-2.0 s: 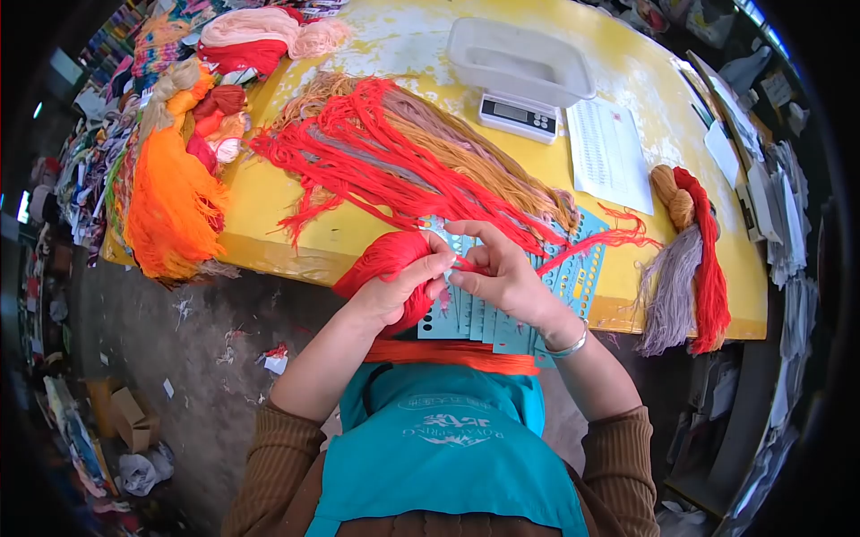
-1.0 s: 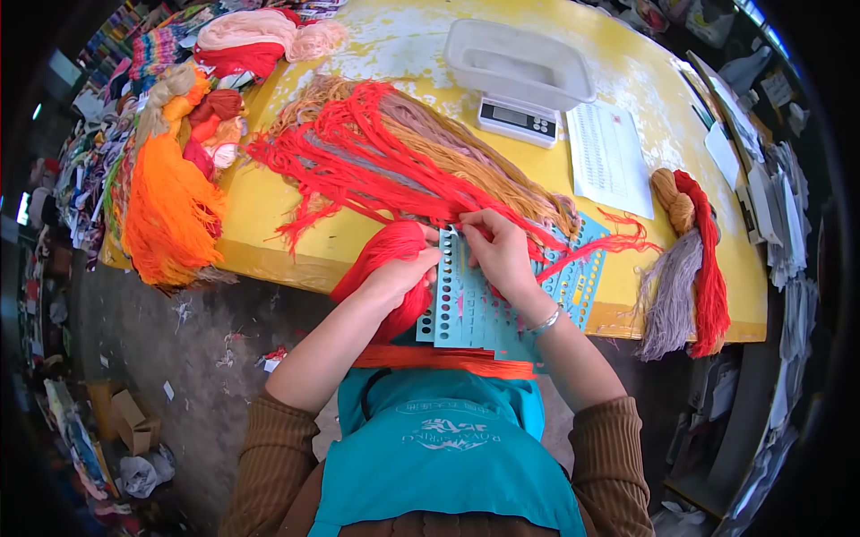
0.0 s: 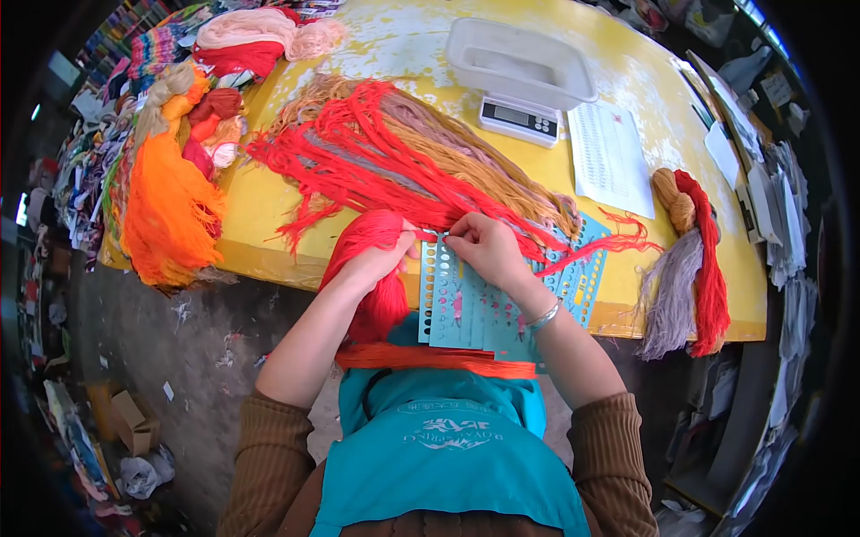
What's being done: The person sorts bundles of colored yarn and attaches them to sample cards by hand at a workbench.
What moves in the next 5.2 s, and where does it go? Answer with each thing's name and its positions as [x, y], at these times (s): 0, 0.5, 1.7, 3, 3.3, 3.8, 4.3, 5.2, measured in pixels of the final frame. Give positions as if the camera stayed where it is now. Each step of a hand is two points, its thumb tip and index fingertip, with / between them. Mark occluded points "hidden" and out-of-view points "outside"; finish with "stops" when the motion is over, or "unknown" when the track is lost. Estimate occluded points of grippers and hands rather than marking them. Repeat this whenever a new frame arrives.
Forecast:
red yarn skein: [368, 252] [383, 248] [298, 227] [368, 274] [367, 276] [368, 280] [364, 274] [370, 282]
left hand: [416, 235]/[418, 239] [437, 231]/[440, 255] [288, 160]/[336, 147] [424, 257]/[428, 232] [417, 253]/[428, 230] [395, 244]/[428, 230] [411, 261]/[423, 233] [393, 241]/[426, 231]
right hand: [451, 242]/[459, 236] [443, 229]/[459, 231] [446, 242]/[453, 230] [452, 260]/[450, 262] [451, 260]/[449, 258] [435, 264]/[430, 265] [433, 269]/[432, 274] [430, 261]/[426, 262]

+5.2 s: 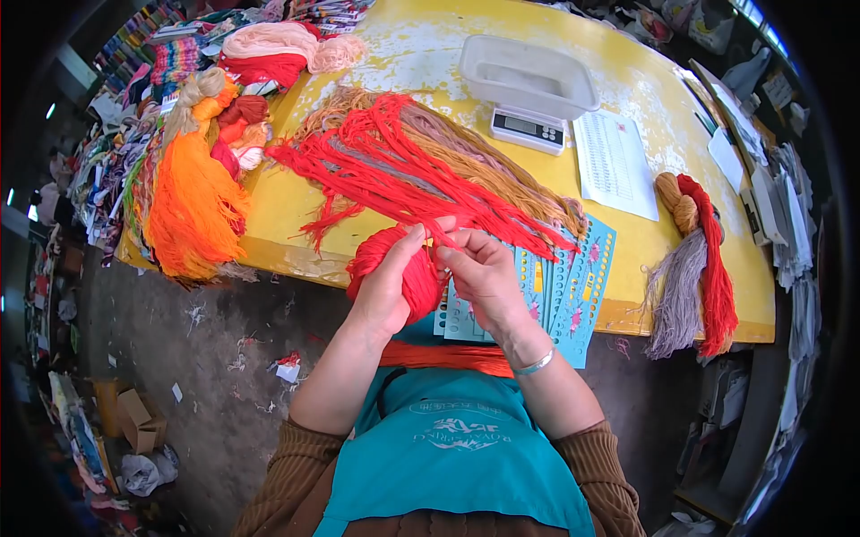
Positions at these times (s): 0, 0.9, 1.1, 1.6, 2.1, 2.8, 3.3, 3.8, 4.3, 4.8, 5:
red yarn skein: [392, 266] [336, 291] [285, 288] [219, 300] [418, 254] [416, 249] [420, 251] [423, 245] [406, 247] [417, 243] [426, 248]
thin bunch of red yarn strands: [439, 236] [443, 261] [515, 264] [671, 257] [595, 246] stops
left hand: [414, 228]/[444, 221] [295, 228]/[290, 253] [179, 248]/[177, 263] [196, 249]/[218, 210] [484, 244]/[483, 250] [476, 232]/[476, 233] [480, 239]/[480, 235] [475, 236]/[477, 241] [456, 226]/[455, 234] [477, 228]/[479, 244] [487, 242]/[483, 250]
right hand: [447, 247]/[443, 249] [519, 230]/[512, 237] [667, 191]/[665, 204] [726, 206]/[725, 186] [493, 258]/[483, 226] [497, 233]/[498, 231] [495, 236]/[496, 231] [491, 238]/[493, 232] [486, 239]/[493, 234] [480, 232]/[492, 232] [484, 229]/[490, 229]

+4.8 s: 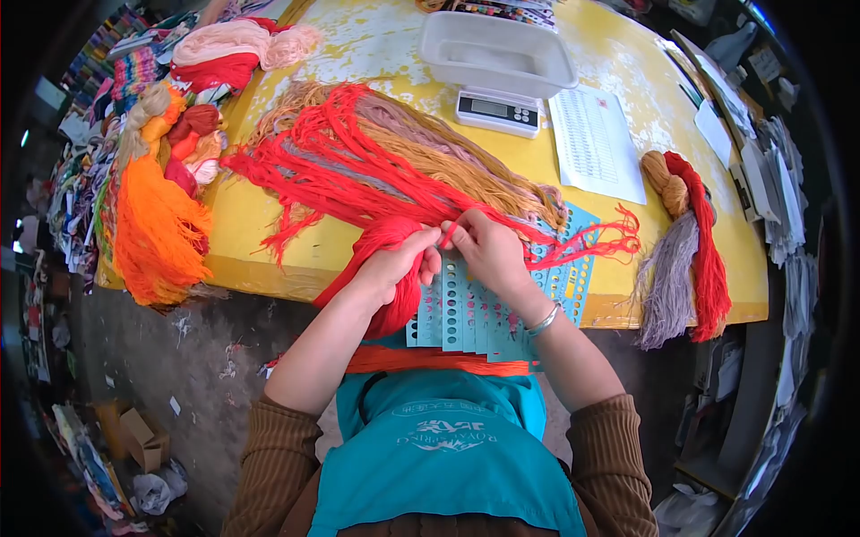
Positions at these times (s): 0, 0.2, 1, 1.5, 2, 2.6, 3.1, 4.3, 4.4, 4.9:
red yarn skein: [378, 255] [390, 257] [266, 236] [381, 297] [378, 305] [382, 311] [383, 309] [366, 298] stops
thin bunch of red yarn strands: [572, 247] [571, 245] [373, 209] hidden hidden hidden hidden hidden hidden hidden
thin bunch of red yarn strands: hidden hidden hidden hidden [429, 260] [427, 267] [428, 277] [414, 274] stops
teal perforated sample card: [454, 298] [453, 297] [449, 298] [443, 371] stops
left hand: [442, 234]/[446, 249] [456, 245]/[452, 254] [275, 155]/[269, 147] [382, 246]/[435, 227] [381, 266]/[435, 246] [387, 272]/[439, 252] [397, 278]/[445, 259] [412, 285]/[420, 257] stops
right hand: [447, 235]/[462, 232] [451, 231]/[459, 228] [458, 253]/[461, 229] [421, 277]/[416, 267] [450, 274]/[446, 276] [446, 275]/[438, 280] [420, 294]/[415, 289] [437, 289]/[424, 296] [441, 288]/[425, 294] [447, 284]/[431, 290]

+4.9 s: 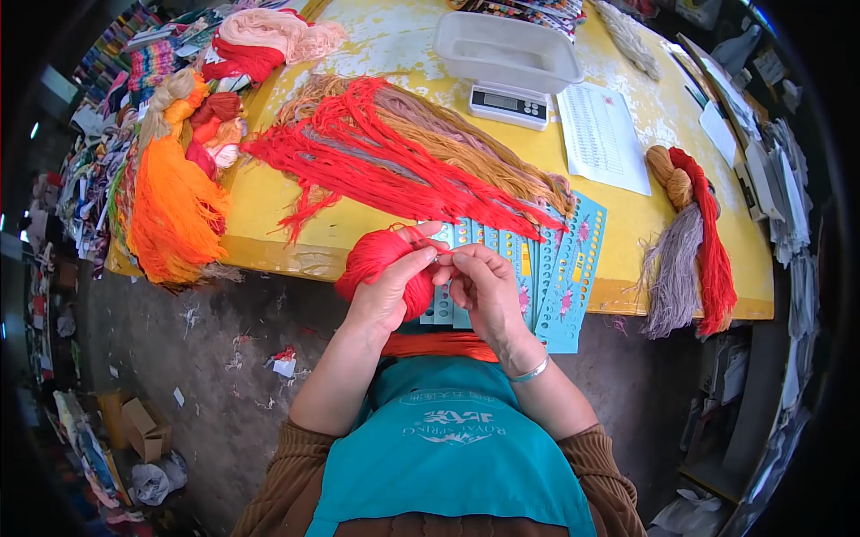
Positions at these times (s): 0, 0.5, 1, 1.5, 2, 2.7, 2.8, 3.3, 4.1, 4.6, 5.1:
red yarn skein: [383, 266] [387, 270] [391, 274] [398, 279] [393, 281] [382, 267] [369, 267] [260, 292] [401, 246] [397, 244] [412, 245]
thin bunch of red yarn strands: [433, 244] [440, 249] [433, 247] [446, 250] [435, 265] [440, 263] [433, 264] [584, 235] [603, 232] stops
left hand: [429, 251]/[433, 227] [420, 241]/[439, 228] [414, 240]/[448, 233] [401, 234]/[449, 235] [390, 240]/[449, 239] [406, 251]/[430, 254] [384, 250]/[405, 260] [140, 276]/[142, 278] [465, 239]/[469, 235] [453, 212]/[457, 218] [485, 237]/[481, 226]
right hand: [461, 256]/[446, 261] [463, 254]/[450, 258] [445, 256]/[442, 253] [458, 258]/[452, 253] [429, 274]/[427, 269] [446, 267]/[443, 270] [457, 262]/[455, 266] [756, 179]/[754, 184] [483, 248]/[473, 208] [491, 217]/[490, 215] [491, 215]/[490, 213]

